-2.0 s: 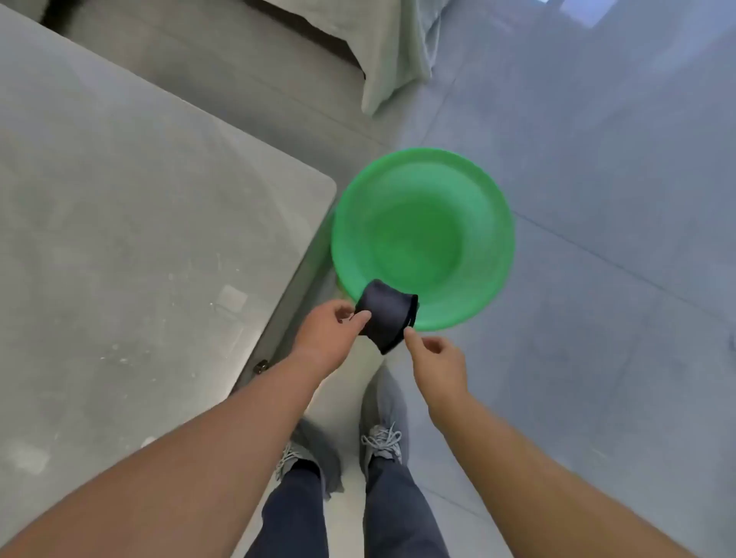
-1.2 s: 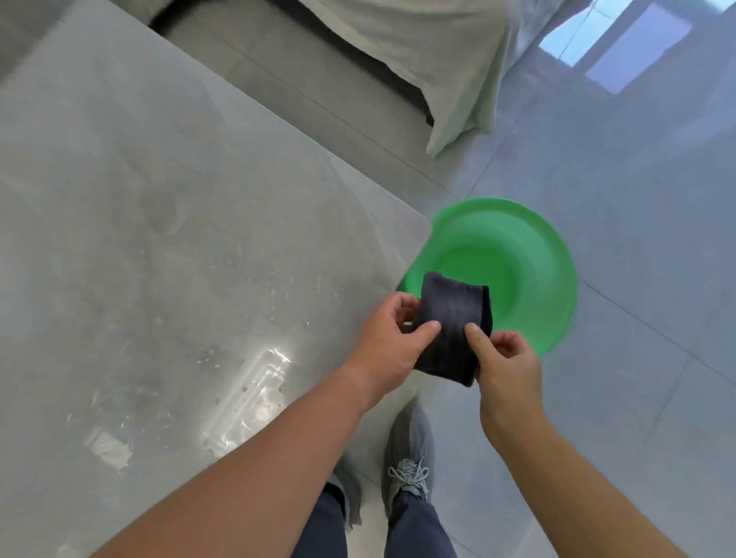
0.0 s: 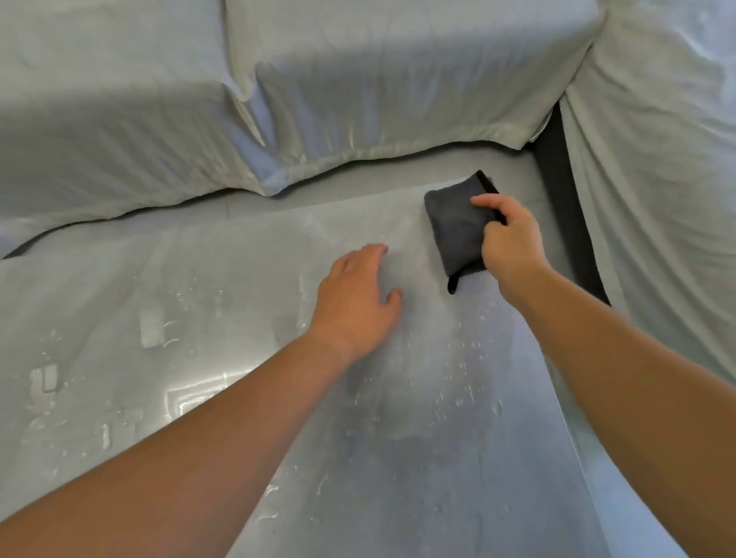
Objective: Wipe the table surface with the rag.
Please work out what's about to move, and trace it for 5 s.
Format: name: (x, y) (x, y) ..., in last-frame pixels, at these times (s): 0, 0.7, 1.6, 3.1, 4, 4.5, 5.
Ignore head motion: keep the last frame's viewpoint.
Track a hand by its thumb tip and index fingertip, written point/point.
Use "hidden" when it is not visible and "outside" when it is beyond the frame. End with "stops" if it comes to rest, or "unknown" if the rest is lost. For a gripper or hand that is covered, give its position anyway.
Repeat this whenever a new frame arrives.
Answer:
dark gray folded rag: (463, 227) (470, 196) (430, 200) (435, 254) (477, 312) (397, 306) (426, 356)
left hand: (397, 287)/(382, 243) (390, 302)/(366, 250) (374, 324)/(329, 264) (375, 384)/(341, 320) (397, 401)/(356, 328) (383, 400)/(346, 332) (391, 426)/(341, 356)
right hand: (495, 234)/(469, 199) (446, 214)/(460, 175) (409, 210)/(414, 174) (416, 267)/(417, 230) (453, 325)/(465, 285) (380, 328)/(378, 288) (419, 387)/(403, 344)

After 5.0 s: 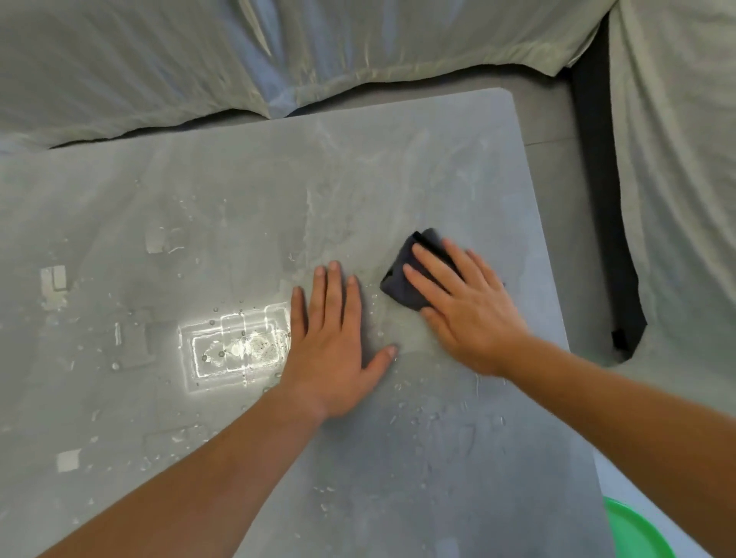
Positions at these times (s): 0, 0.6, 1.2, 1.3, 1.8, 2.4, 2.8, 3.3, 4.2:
dark gray folded rag: (434, 277) (507, 306) (437, 305) (438, 260) (474, 338) (499, 411) (449, 405) (510, 386) (528, 520)
left hand: (394, 340)/(347, 273) (391, 361)/(363, 299) (380, 397)/(355, 322) (378, 395)/(353, 322) (380, 417)/(360, 342) (393, 453)/(380, 375) (390, 482)/(377, 411) (402, 502)/(379, 429) (409, 533)/(389, 455)
right hand: (424, 307)/(411, 265) (481, 327)/(499, 284) (417, 329)/(421, 285) (416, 277)/(426, 235) (450, 354)/(468, 311) (480, 431)/(488, 382) (431, 426)/(435, 380) (488, 407)/(500, 359) (499, 539)/(521, 491)

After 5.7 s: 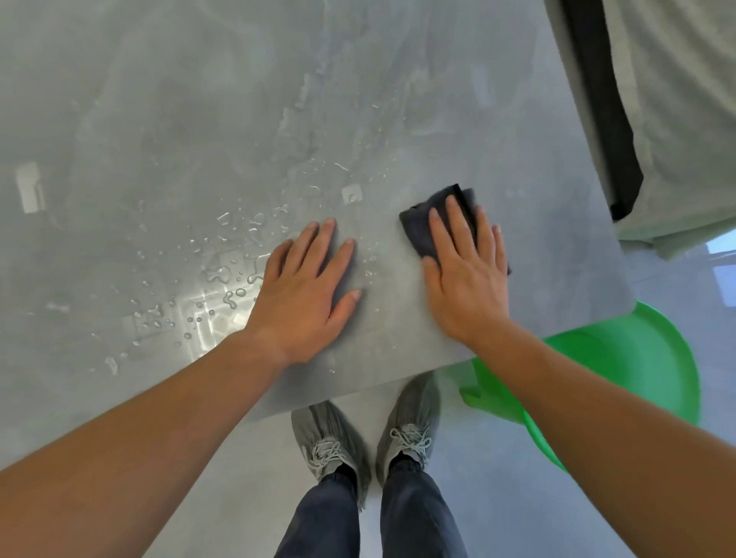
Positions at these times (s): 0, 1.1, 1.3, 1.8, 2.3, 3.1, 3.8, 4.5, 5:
dark gray folded rag: (450, 235) (400, 207) (416, 139) (398, 131) (372, 115) (357, 36) outside outside (304, 33)
left hand: (356, 286)/(347, 237) (328, 265)/(320, 218) (322, 249)/(307, 200) (323, 137)/(288, 93) (316, 130)/(290, 96) (263, 56)/(231, 18) (259, 53)/(231, 16) (236, 57)/(218, 32) (230, 110)/(219, 78)
right hand: (430, 256)/(438, 212) (392, 227)/(384, 188) (396, 158)/(406, 115) (392, 160)/(385, 115) (379, 149)/(354, 111) (342, 65)/(339, 29) outside outside (293, 63)/(293, 25)

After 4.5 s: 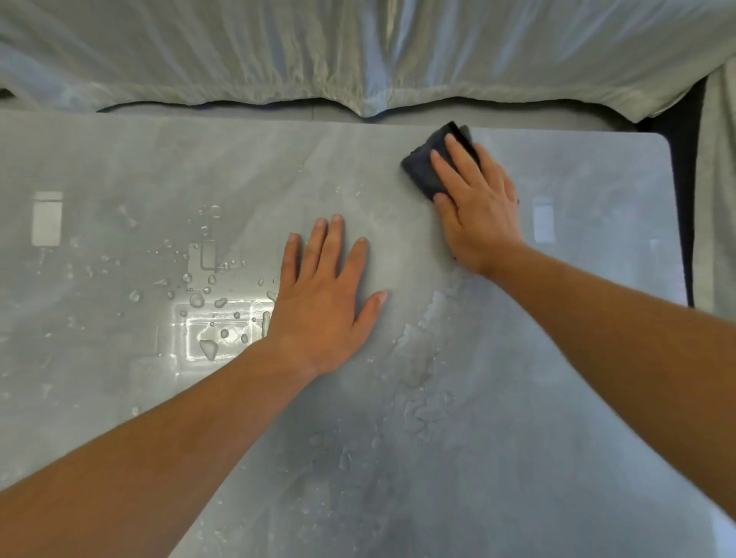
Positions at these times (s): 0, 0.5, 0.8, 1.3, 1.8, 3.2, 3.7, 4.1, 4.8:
dark gray folded rag: (452, 171) (449, 257) (466, 277) (463, 338) (449, 418) outside outside (401, 541) (355, 522)
left hand: (381, 287)/(359, 234) (362, 340)/(349, 281) (365, 380)/(344, 317) (382, 439)/(357, 368) (379, 506)/(350, 428) outside/(356, 528) outside/(293, 499) outside/(293, 497) outside/(284, 494)
right hand: (440, 192)/(438, 151) (428, 283)/(437, 240) (449, 299)/(452, 256) (446, 362)/(452, 319) (434, 450)/(434, 401) outside outside/(396, 557) outside/(390, 517) (341, 555)/(339, 499)

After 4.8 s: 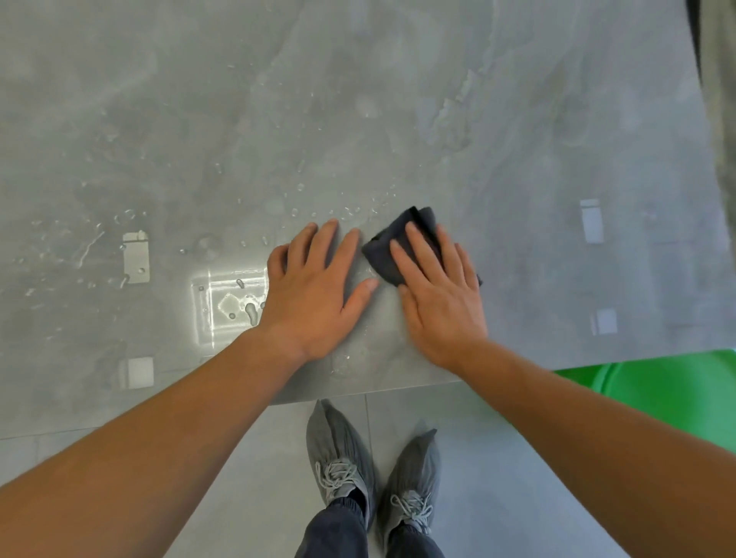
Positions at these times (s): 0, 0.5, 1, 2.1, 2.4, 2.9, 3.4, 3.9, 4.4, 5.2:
dark gray folded rag: (415, 255) (421, 207) (427, 157) (412, 28) outside outside outside (348, 46) (363, 73) (370, 142)
left hand: (370, 276)/(353, 229) (357, 229)/(336, 184) (355, 199)/(336, 158) (332, 81)/(307, 50) (320, 58)/(298, 32) (313, 64)/(298, 38) (302, 63)/(288, 37) (301, 77)/(290, 55) (299, 129)/(286, 101) (313, 162)/(287, 116)
right hand: (406, 284)/(399, 240) (410, 237)/(406, 196) (419, 183)/(416, 142) (396, 54)/(399, 16) outside outside (333, 14)/outside (349, 74)/(334, 38) (364, 102)/(351, 66) (374, 173)/(358, 134)

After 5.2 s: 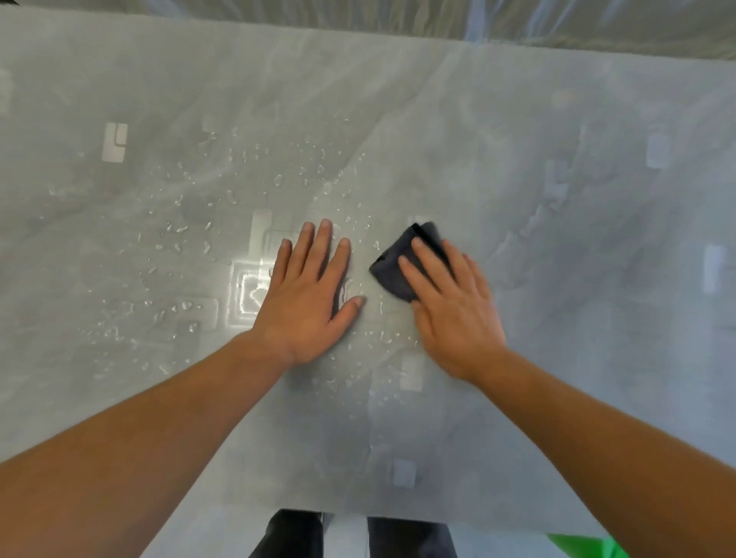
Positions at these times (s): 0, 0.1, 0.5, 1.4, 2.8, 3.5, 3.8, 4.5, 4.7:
dark gray folded rag: (421, 269) (443, 247) (447, 276) (427, 355) (356, 381) (296, 404) (347, 331) (310, 328) (374, 255)
left hand: (361, 292)/(344, 235) (361, 292)/(344, 235) (330, 344)/(319, 288) (302, 426)/(302, 367) (237, 410)/(238, 350) (230, 410)/(237, 350) (230, 380)/(228, 322) (229, 341)/(231, 292) (227, 327)/(228, 292)
right hand: (420, 301)/(411, 258) (437, 277)/(433, 233) (432, 302)/(438, 260) (410, 379)/(419, 335) (342, 403)/(352, 360) (280, 431)/(288, 385) (322, 345)/(344, 305) (300, 357)/(306, 313) (350, 275)/(370, 234)

